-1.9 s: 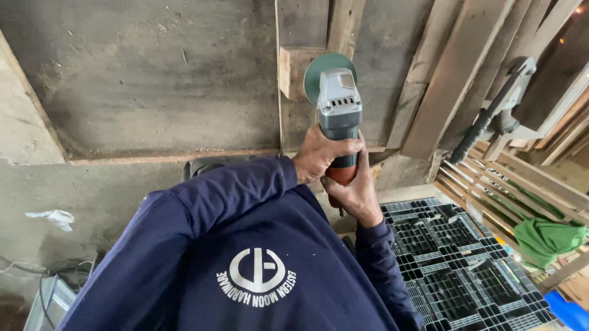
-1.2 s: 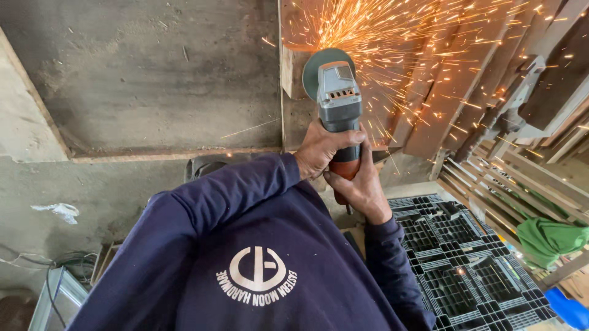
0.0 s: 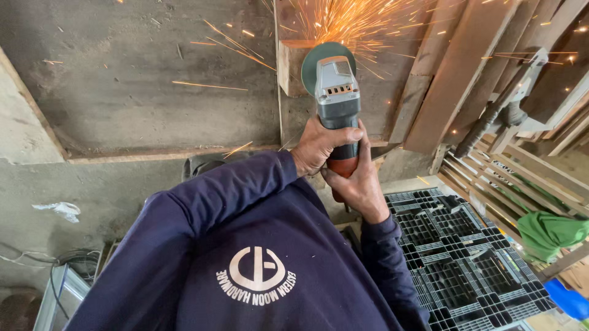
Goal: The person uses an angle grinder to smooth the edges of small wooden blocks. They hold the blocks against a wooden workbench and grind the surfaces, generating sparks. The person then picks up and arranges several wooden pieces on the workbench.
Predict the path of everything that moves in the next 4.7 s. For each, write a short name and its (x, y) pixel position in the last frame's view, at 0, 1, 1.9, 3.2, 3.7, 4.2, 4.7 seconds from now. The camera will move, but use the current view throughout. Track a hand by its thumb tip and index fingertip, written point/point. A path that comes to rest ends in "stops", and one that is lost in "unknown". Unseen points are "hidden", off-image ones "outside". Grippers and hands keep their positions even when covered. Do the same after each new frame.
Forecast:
angle grinder with green disc: (339, 110) (339, 112) (338, 116) (337, 115) (334, 110) (334, 118) (338, 137)
left hand: (357, 134)/(356, 122) (357, 137)/(357, 124) (356, 140)/(357, 127) (358, 140)/(356, 132) (354, 137)/(351, 133) (354, 143)/(353, 141) (357, 161)/(356, 155)
right hand: (325, 170)/(362, 120) (326, 172)/(363, 122) (325, 173)/(364, 125) (321, 177)/(354, 130) (322, 183)/(343, 147) (322, 182)/(343, 149) (321, 192)/(346, 153)

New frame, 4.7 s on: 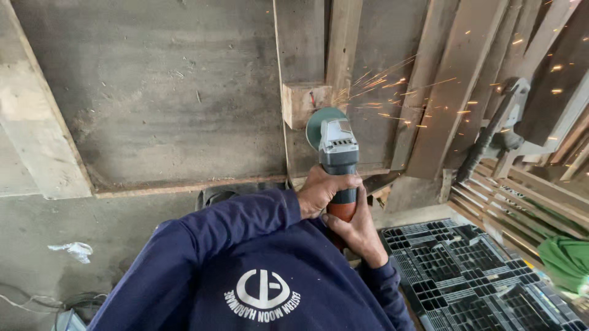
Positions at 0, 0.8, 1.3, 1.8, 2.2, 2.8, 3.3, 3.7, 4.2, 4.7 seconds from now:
angle grinder with green disc: (339, 159) (358, 3) (376, 64) (396, 144) (382, 182) (387, 190) (378, 181) (388, 186) (348, 199) (331, 257)
wooden plank with three nailed blocks: (306, 104) (306, 104) (306, 104) (306, 104) (305, 100) (232, 80) (246, 45) (266, 64) (262, 50) (308, 121)
left hand: (357, 180)/(356, 175) (386, 23)/(382, 23) (398, 87)/(385, 78) (285, 64)/(296, 50) (272, 102)/(328, 79) (216, 108)/(236, 45) (279, 50)/(216, 35) (239, 146)/(235, 103) (225, 139)/(263, 134) (275, 173)/(324, 168)
right hand: (324, 211)/(347, 175) (351, 87)/(387, 32) (349, 94)/(371, 64) (371, 166)/(387, 143) (355, 200)/(370, 183) (356, 212)/(370, 193) (354, 210)/(366, 184) (368, 216)/(374, 190) (324, 223)/(332, 202) (312, 267)/(310, 250)

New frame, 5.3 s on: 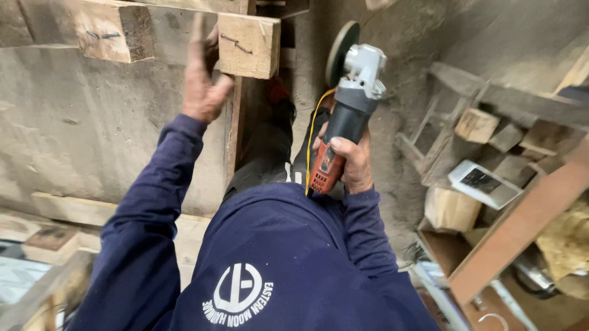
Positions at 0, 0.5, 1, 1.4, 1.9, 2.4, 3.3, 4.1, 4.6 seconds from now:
angle grinder with green disc: (350, 109) (308, 110) (313, 96) (319, 96) (317, 95) (329, 93) (270, 101) (277, 95) (273, 100)
wooden plank with three nailed blocks: (116, 32) (112, 30) (113, 34) (113, 43) (112, 43) (147, 50) stops
left hand: (222, 72)/(195, 18) (222, 46)/(224, 29) (222, 45)/(221, 34) (204, 41)/(208, 33) (215, 55)/(223, 46) (303, 134)/(297, 116) (286, 119)/(295, 108) (295, 111)/(305, 105) (288, 117)/(297, 107)
right hand: (337, 140)/(333, 116) (302, 136)/(302, 115) (308, 121)/(309, 101) (311, 122)/(312, 103) (312, 118)/(309, 100) (321, 132)/(332, 93) (274, 169)/(286, 99) (279, 162)/(295, 91) (274, 167)/(290, 99)

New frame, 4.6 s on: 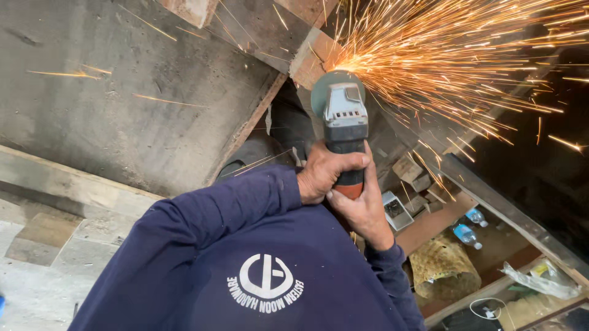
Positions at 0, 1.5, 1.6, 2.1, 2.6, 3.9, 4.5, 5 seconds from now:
angle grinder with green disc: (346, 134) (356, 123) (351, 121) (358, 117) (352, 122) (353, 128) (348, 126) (348, 119)
left hand: (362, 156)/(363, 148) (369, 148)/(370, 139) (367, 146)/(369, 137) (371, 142)/(373, 130) (369, 145)/(371, 133) (369, 151)/(370, 139) (364, 150)/(366, 141) (365, 141)/(365, 131)
right hand: (330, 190)/(359, 139) (338, 177)/(372, 126) (338, 177)/(371, 126) (343, 172)/(376, 121) (339, 174)/(375, 122) (337, 183)/(372, 132) (333, 183)/(368, 130) (334, 176)/(366, 123)

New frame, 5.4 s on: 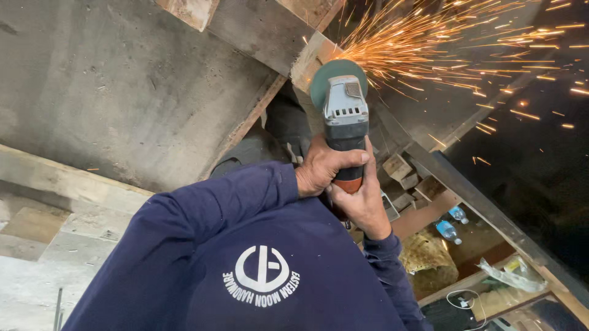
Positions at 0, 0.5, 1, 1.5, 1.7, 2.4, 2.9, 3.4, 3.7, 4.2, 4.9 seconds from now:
angle grinder with green disc: (346, 131) (351, 134) (348, 127) (350, 135) (347, 128) (345, 140) (344, 139) (355, 142) (350, 125) (343, 120) (349, 129)
left hand: (363, 155)/(363, 145) (365, 159)/(366, 146) (365, 155)/(365, 145) (366, 157)/(366, 146) (364, 156)/(365, 147) (362, 162)/(364, 151) (363, 162)/(365, 155) (369, 168)/(371, 159) (367, 151)/(369, 143) (361, 145)/(362, 134) (365, 154)/(366, 141)
right hand: (331, 185)/(363, 135) (331, 189)/(365, 139) (332, 187)/(362, 136) (332, 191)/(363, 138) (331, 191)/(360, 140) (329, 195)/(359, 143) (330, 198)/(359, 147) (334, 198)/(368, 152) (334, 184)/(365, 132) (331, 180)/(356, 130) (332, 187)/(364, 135)

